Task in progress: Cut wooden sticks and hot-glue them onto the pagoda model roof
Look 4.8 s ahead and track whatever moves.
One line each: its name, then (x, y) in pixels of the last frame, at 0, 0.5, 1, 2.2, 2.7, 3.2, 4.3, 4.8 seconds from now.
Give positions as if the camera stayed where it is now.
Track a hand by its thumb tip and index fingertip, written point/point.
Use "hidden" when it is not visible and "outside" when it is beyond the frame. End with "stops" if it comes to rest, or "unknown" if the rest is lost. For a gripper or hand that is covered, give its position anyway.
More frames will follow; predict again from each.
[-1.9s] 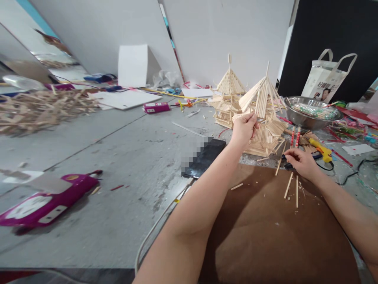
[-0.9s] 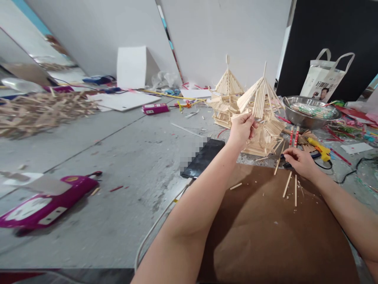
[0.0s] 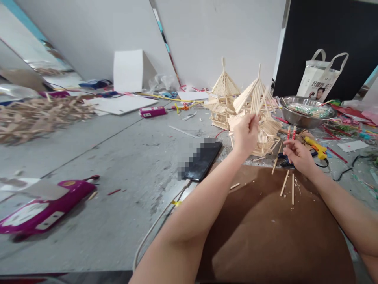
blue ratchet cutter: (286, 162) (286, 162) (296, 159) (300, 141) (305, 145) (291, 153) (287, 154) (286, 154)
thin wooden stick: (258, 110) (292, 150) (282, 168) (271, 148) (283, 158) (274, 149) (273, 155) (272, 156)
left hand: (256, 119)/(261, 119) (282, 158)/(278, 162) (275, 175)/(271, 179) (268, 156)/(268, 163) (276, 167)/(273, 174) (265, 159)/(268, 158) (264, 162)/(268, 159) (267, 163)/(267, 158)
right hand: (284, 149)/(284, 145) (293, 149)/(288, 150) (303, 169)/(307, 170) (297, 154)/(297, 151) (298, 164)/(286, 155) (291, 166)/(290, 154) (288, 167)/(289, 159) (288, 167)/(289, 161)

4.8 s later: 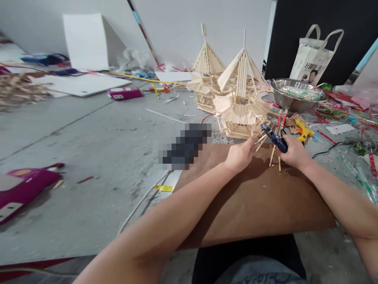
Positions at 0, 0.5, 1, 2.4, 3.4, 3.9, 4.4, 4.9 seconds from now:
blue ratchet cutter: (275, 138) (273, 139) (278, 132) (263, 139) (265, 139) (275, 131) (274, 132) (274, 134)
thin wooden stick: (260, 140) (260, 139) (261, 132) (253, 138) (255, 139) (252, 123) (229, 91) (235, 88)
left hand: (255, 146)/(256, 142) (256, 145)/(255, 144) (254, 141)/(254, 143) (260, 138)/(252, 147) (261, 138)/(252, 149) (258, 125)/(256, 129) (229, 95)/(235, 98) (233, 94)/(234, 99)
right hand: (277, 149)/(278, 144) (278, 152)/(277, 142) (273, 146)/(277, 137) unknown

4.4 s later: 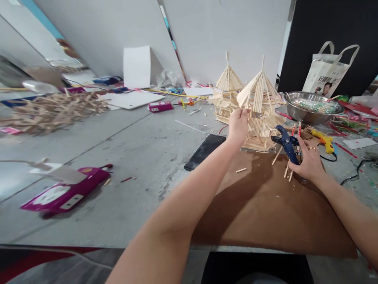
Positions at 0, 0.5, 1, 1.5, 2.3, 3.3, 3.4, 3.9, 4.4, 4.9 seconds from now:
blue ratchet cutter: (287, 144) (288, 146) (288, 146) (288, 147) (305, 140) (297, 146) (297, 145) (297, 146) (287, 153) (297, 145)
thin wooden stick: (246, 106) (252, 104) (253, 103) (252, 105) (283, 139) (283, 142) (283, 142) (283, 143) (277, 148) (277, 140)
left hand: (247, 109)/(252, 112) (250, 108)/(251, 113) (250, 108)/(252, 113) (249, 110)/(251, 115) (270, 146)/(268, 154) (271, 148)/(267, 157) (271, 148)/(267, 157) (269, 149)/(267, 158) (271, 153)/(272, 155) (272, 145)/(274, 150)
right hand: (290, 161)/(297, 136) (290, 161)/(296, 138) (289, 161)/(295, 138) (289, 162)/(295, 138) (302, 156)/(299, 140) (298, 160)/(293, 149) (298, 160)/(293, 149) (298, 159)/(295, 152) (291, 166)/(290, 162) (295, 156)/(298, 145)

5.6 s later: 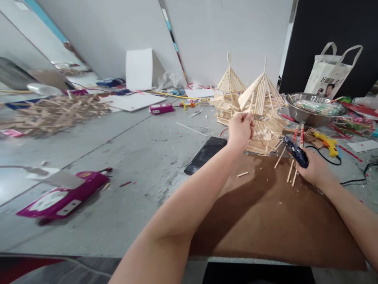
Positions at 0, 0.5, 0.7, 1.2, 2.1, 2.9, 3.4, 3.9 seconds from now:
blue ratchet cutter: (296, 153) (294, 154) (293, 155) (292, 155) (283, 166) (287, 172) stops
yellow hot glue gun: (327, 142) (327, 142) (327, 142) (327, 142) (327, 142) (327, 142) (333, 120) (344, 81)
left hand: (250, 115)/(252, 119) (252, 110)/(256, 116) (253, 109)/(255, 117) (252, 107)/(255, 114) (253, 108)/(255, 115) (255, 105)/(255, 114) (251, 113)/(253, 120) (251, 109)/(251, 120)
right hand: (296, 162)/(298, 152) (296, 163)/(296, 152) (296, 164)/(295, 152) (295, 165)/(295, 152) (283, 177)/(286, 159) (316, 144)/(316, 143) unknown

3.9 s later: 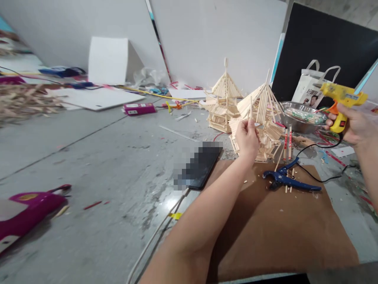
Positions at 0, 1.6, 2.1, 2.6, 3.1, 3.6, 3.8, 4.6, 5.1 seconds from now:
yellow hot glue gun: (342, 101) hidden hidden hidden (281, 88) (280, 95) (280, 97) (276, 102) (277, 102)

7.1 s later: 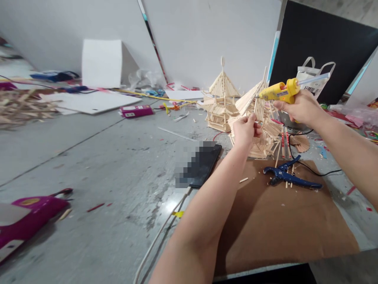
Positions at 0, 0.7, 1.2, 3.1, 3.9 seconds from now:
yellow hot glue gun: (282, 92) (284, 90) (283, 92) hidden (321, 130)
left hand: (253, 114)/(256, 121) (253, 115)/(256, 121) (253, 116)/(256, 122) (241, 113)/(259, 122) (297, 161)/(291, 165)

